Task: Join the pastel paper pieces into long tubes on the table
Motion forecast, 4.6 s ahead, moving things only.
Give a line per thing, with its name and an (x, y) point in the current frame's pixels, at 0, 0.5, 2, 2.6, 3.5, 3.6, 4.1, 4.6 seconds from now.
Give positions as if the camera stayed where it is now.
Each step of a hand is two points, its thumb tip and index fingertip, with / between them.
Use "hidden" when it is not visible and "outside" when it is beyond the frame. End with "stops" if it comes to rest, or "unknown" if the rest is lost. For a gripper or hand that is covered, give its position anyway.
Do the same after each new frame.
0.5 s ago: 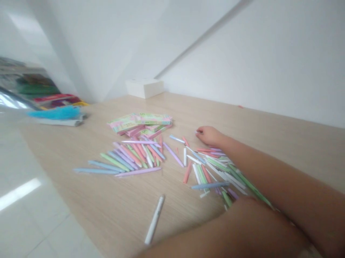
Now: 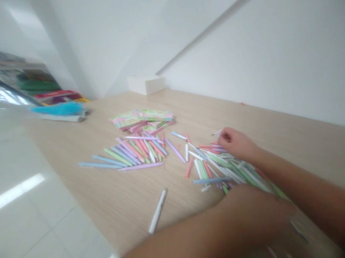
short lilac tube: (217, 147) (217, 147) (217, 147) (217, 147) (216, 146) (219, 144) (247, 149) (284, 203)
right hand: (220, 140)/(221, 142) (285, 209)/(280, 204) unknown

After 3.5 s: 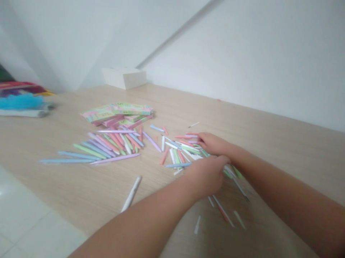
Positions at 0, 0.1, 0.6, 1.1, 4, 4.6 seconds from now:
thin white stick: hidden hidden hidden hidden (182, 150) (238, 143)
short lilac tube: (191, 136) (193, 135) (214, 137) (235, 175) hidden hidden
left hand: (222, 170)/(229, 165) (222, 169)/(228, 165) (220, 155)/(220, 151) (220, 156)/(219, 151) unknown
right hand: (198, 142)/(197, 143) (198, 144)/(197, 144) (214, 143)/(210, 141) (236, 177)/(235, 160) (191, 153)/(191, 155) (233, 144)/(231, 148)

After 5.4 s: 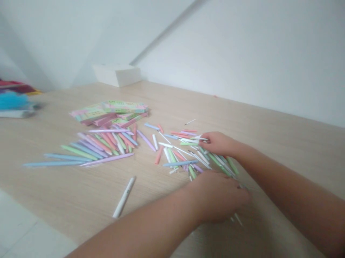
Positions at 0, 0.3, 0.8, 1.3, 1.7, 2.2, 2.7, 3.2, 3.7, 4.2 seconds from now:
thin white stick: (201, 138) (202, 131) (186, 125) (194, 122) (227, 132) (203, 139) (213, 136) (212, 145) (221, 138) (319, 188)
short green tube: (233, 166) (233, 166) (233, 166) (233, 166) (233, 166) (233, 166) (233, 166) (255, 174) (288, 181) (328, 190)
left hand: (237, 201)/(241, 200) (238, 203)/(241, 200) (237, 202)/(240, 202) (238, 203)/(238, 203) (237, 202)/(238, 201) (239, 206)/(237, 205) (236, 204)/(236, 204) (237, 204)/(235, 204) (234, 203)/(236, 202) (229, 182)/(232, 181)
right hand: (200, 144)/(201, 145) (203, 137)/(201, 137) (187, 131)/(185, 131) (195, 126)/(195, 127) (226, 133)/(225, 135) (200, 146)/(199, 137) (213, 146)/(208, 140) (212, 150)/(215, 152) (220, 145)/(224, 150) (301, 189)/(297, 196)

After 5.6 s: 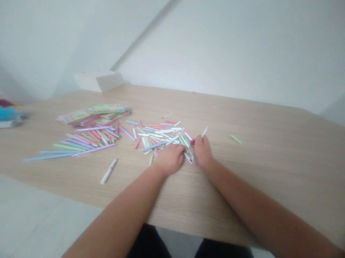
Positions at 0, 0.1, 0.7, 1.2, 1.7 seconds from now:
thin white stick: (204, 132) (209, 133) (200, 157) (202, 154) (197, 159)
short lilac tube: hidden hidden (187, 161) (186, 158) (180, 153)
left hand: (182, 154)/(184, 153) (183, 154)/(185, 154) (194, 164)/(195, 163) (193, 160)/(193, 161) (188, 155)/(189, 156)
right hand: (199, 136)/(196, 140) (202, 139)/(200, 143) (195, 161)/(196, 165) (198, 158)/(198, 165) (201, 164)/(209, 172)

